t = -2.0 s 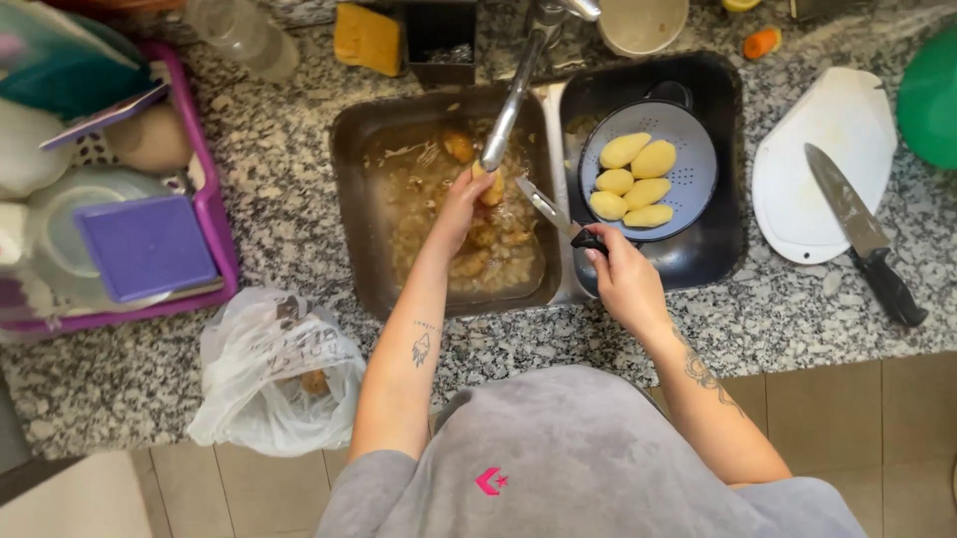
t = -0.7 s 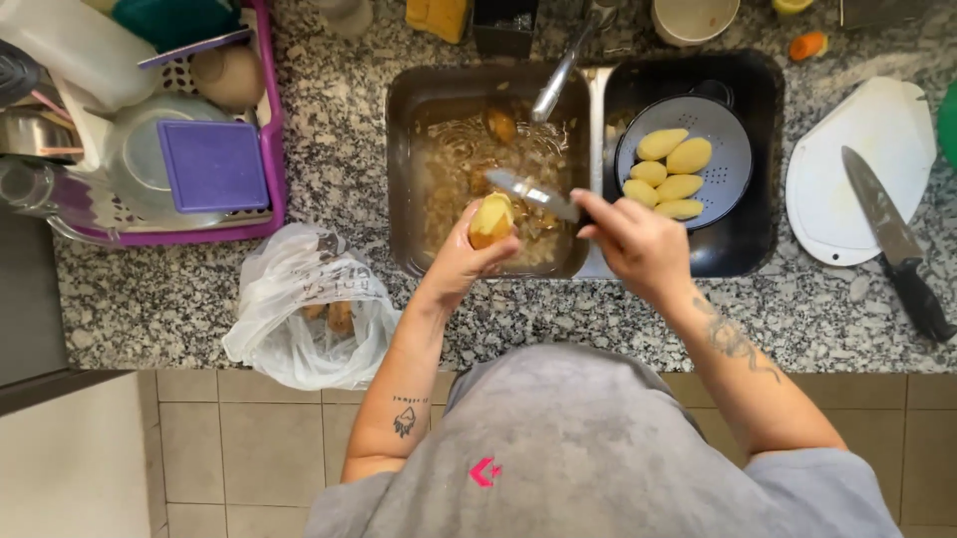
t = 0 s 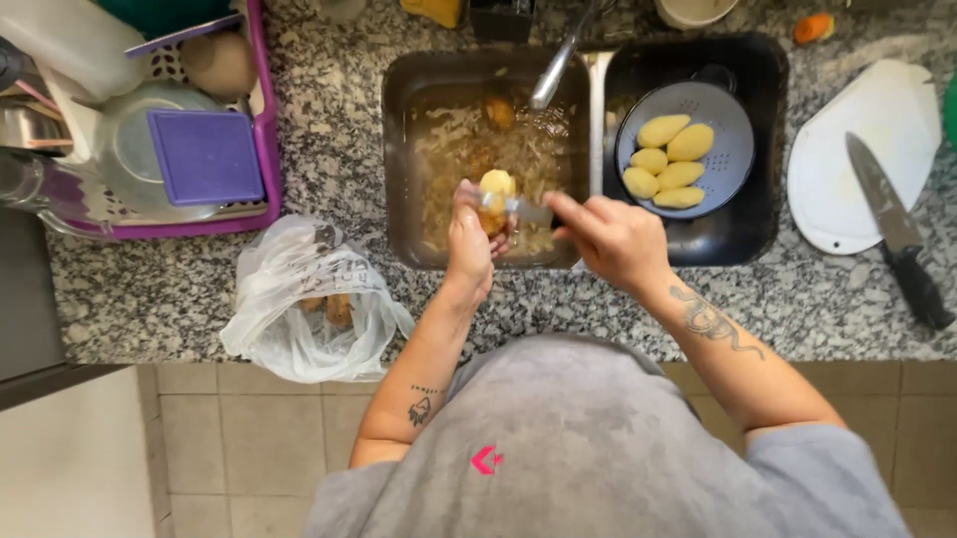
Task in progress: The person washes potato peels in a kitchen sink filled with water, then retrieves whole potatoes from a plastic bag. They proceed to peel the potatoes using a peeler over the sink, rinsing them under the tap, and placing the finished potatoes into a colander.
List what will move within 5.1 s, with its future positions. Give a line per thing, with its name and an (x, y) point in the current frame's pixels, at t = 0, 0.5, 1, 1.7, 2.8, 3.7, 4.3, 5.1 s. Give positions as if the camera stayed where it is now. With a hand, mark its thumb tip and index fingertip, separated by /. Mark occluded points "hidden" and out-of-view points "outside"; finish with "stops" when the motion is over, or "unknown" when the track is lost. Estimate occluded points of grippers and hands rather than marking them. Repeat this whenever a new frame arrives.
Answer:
yellow potato: (495, 200) (490, 198) (494, 189) (536, 127) (520, 151) (507, 165) (513, 175) (507, 189)
black-handled peeler: (528, 212) (517, 229) (560, 128) (637, 156) (545, 164) (543, 172) (557, 162) (545, 183)
left hand: (464, 186)/(491, 197) (465, 182)/(504, 212) (461, 164)/(511, 192) (522, 88)/(543, 112) (550, 183)/(520, 139) (539, 198)/(515, 161) (538, 189)/(515, 160) (528, 217)/(516, 185)
right hand: (560, 226)/(555, 197) (560, 230)/(548, 203) (576, 148)/(578, 125) (649, 184)/(653, 173) (573, 178)/(576, 147) (572, 182)/(572, 155) (579, 180)/(577, 153) (578, 191)/(574, 164)

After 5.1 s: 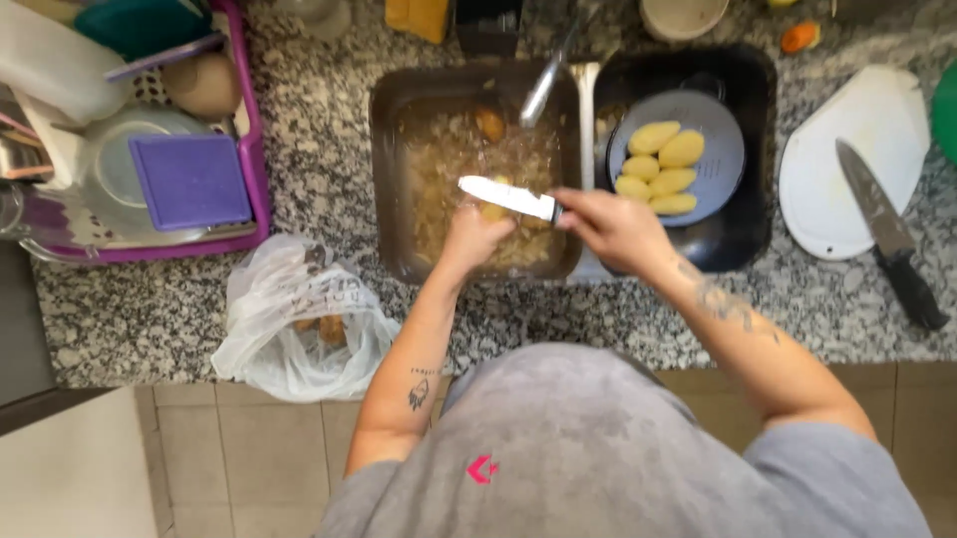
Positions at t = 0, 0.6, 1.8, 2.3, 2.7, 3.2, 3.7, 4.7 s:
yellow potato: (493, 208) (495, 196) (509, 159) (488, 178) (487, 182) (484, 201) (489, 200) (486, 210)
black-handled peeler: (531, 203) (524, 209) (540, 156) (556, 135) (510, 193) (523, 205) (552, 163) (543, 183)
left hand: (515, 235)/(502, 203) (521, 226)/(507, 193) (538, 185)/(520, 173) (518, 212)/(493, 182) (516, 219)/(492, 187) (520, 231)/(495, 195) (502, 203)/(501, 193) (466, 182)/(494, 206)
right hand: (564, 210)/(559, 183) (558, 217)/(554, 190) (557, 174)/(560, 148) (563, 175)/(564, 151) (547, 210)/(544, 183) (561, 206)/(557, 184) (576, 186)/(577, 160) (569, 201)/(565, 177)

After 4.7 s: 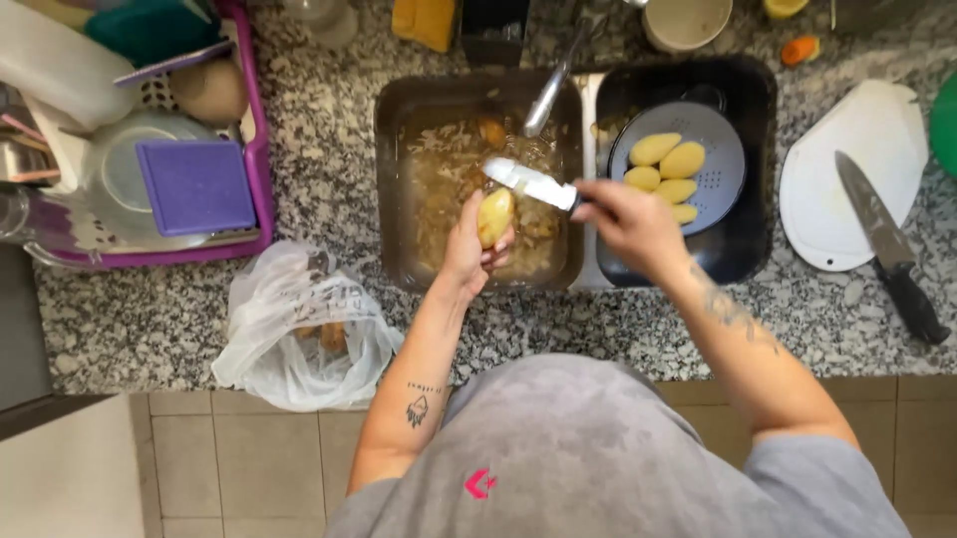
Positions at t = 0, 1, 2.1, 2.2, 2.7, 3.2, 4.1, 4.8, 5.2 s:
yellow potato: (495, 217) (497, 208) (495, 211) (501, 215) (503, 209) (500, 216) (521, 157) (498, 180) (511, 157)
black-handled peeler: (552, 191) (526, 210) (540, 194) (546, 200) (528, 214) (538, 199) (583, 168) (548, 87) (548, 167)
left hand: (475, 189)/(502, 213) (472, 193)/(500, 217) (471, 178)/(510, 205) (482, 184)/(510, 206) (478, 193)/(511, 214) (485, 184)/(514, 216) (513, 124)/(521, 141) (487, 153)/(506, 161) (492, 131)/(520, 147)
right hand: (578, 209)/(574, 185) (558, 224)/(556, 198) (568, 217)/(567, 192) (564, 220)/(564, 195) (562, 225)/(559, 201) (575, 211)/(571, 190) (598, 190)/(609, 166) (566, 110)/(580, 95) (557, 190)/(566, 182)

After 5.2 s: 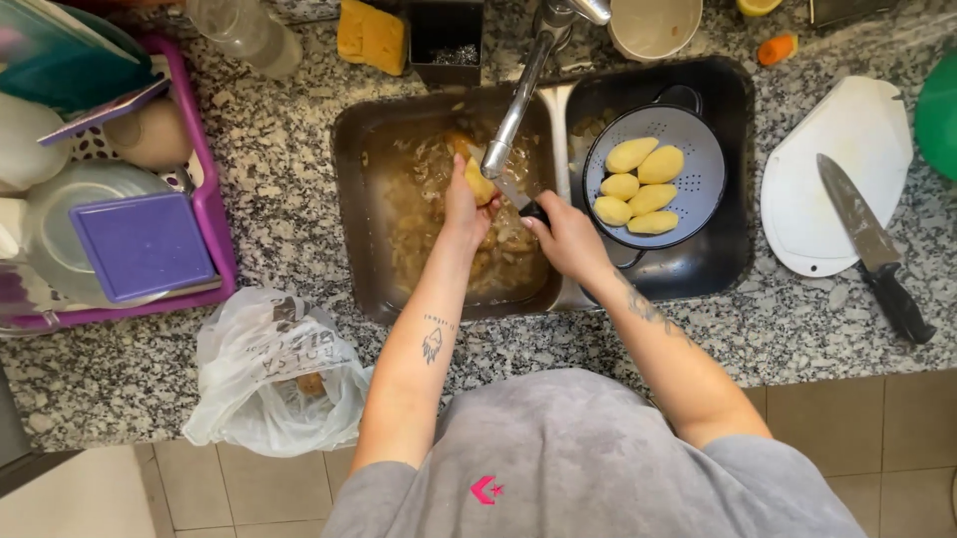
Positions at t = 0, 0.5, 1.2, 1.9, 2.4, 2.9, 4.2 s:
yellow potato: (478, 181) (482, 184) (539, 179) (501, 182) (497, 224) (499, 217) (498, 190)
black-handled peeler: (516, 196) (527, 147) (603, 160) (580, 192) (511, 206) (497, 205) (581, 171)
left hand: (457, 156)/(488, 169) (457, 135)/(475, 166) (524, 136)/(505, 161) (493, 155)/(498, 145) (488, 193)/(509, 204) (487, 193)/(516, 193) (503, 158)/(504, 166)
right hand: (527, 220)/(536, 209) (478, 189)/(507, 168) (558, 168)/(575, 182) (575, 208)/(572, 215) (492, 258)/(534, 226) (493, 246)/(527, 227) (596, 208)/(606, 192)

